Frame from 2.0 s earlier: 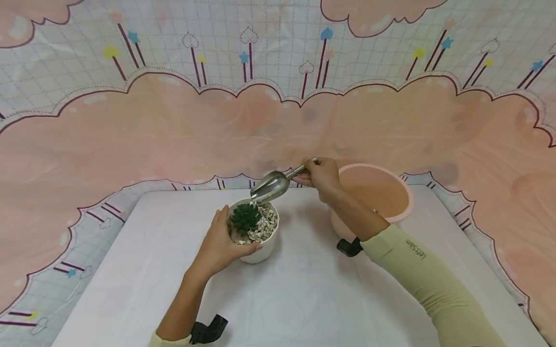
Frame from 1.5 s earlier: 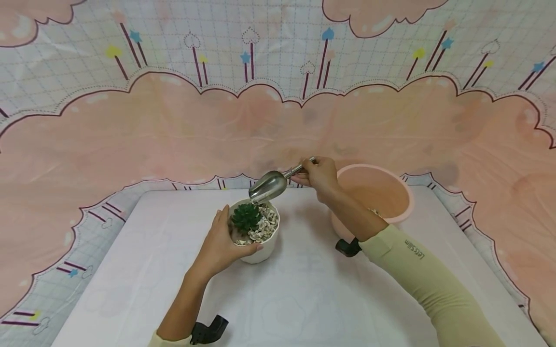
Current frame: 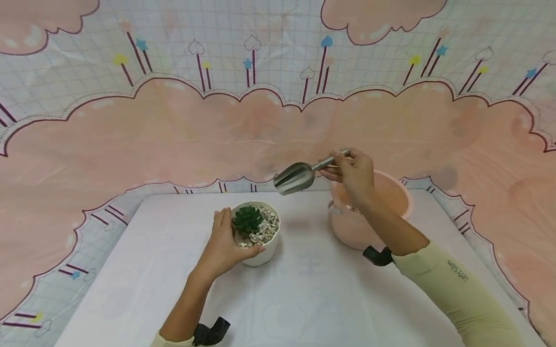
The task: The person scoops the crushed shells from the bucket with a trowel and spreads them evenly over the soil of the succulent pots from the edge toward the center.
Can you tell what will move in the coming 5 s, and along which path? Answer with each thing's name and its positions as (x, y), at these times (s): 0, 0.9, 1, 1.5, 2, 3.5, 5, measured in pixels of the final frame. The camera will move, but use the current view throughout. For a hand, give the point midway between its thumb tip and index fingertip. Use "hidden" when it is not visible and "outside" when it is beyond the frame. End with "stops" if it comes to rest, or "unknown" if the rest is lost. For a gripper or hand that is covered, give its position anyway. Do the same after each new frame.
metal scoop trowel: (300, 175) (370, 175) (371, 178) (364, 186) (362, 189) (371, 199) (375, 211)
left hand: (240, 226) (321, 223) (326, 223) (335, 216) (342, 207) stops
right hand: (326, 154) (393, 151) (392, 153) (376, 158) (361, 165) (360, 176) (371, 187)

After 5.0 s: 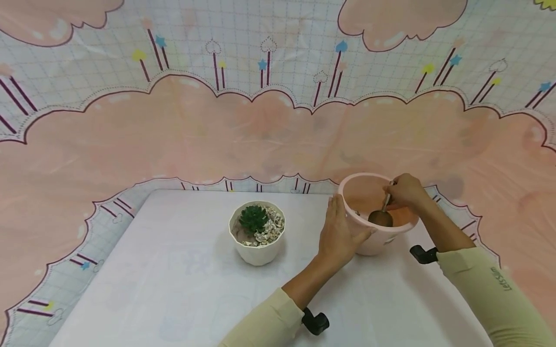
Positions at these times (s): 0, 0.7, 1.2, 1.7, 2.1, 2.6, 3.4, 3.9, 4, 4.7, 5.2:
metal scoop trowel: (381, 216) (372, 216) (367, 215) (366, 215) (366, 213) (368, 209) (370, 198) (374, 192) (375, 189) (386, 185) (385, 187)
right hand: (378, 192) (370, 194) (368, 194) (366, 197) (369, 194) (373, 189) (386, 181) (393, 177) (397, 177) (407, 179) (406, 181)

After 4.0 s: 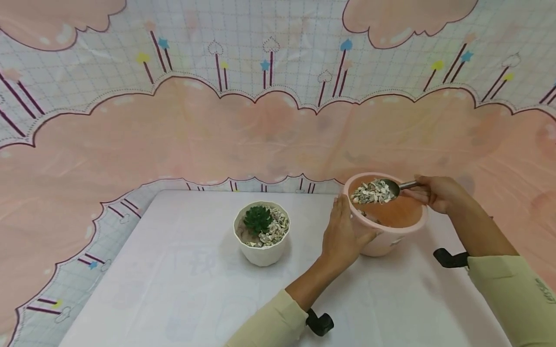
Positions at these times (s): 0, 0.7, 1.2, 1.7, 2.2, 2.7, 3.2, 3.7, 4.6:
metal scoop trowel: (381, 190) (392, 185) (391, 187) (380, 183) (344, 180) (312, 185) (298, 188) (297, 193) (298, 194)
left hand: (355, 210) (356, 212) (355, 211) (349, 208) (318, 205) (275, 209) (256, 223) (255, 225) (251, 226)
right hand: (403, 178) (414, 180) (413, 181) (402, 176) (366, 169) (332, 170) (318, 172) (313, 175) (313, 176)

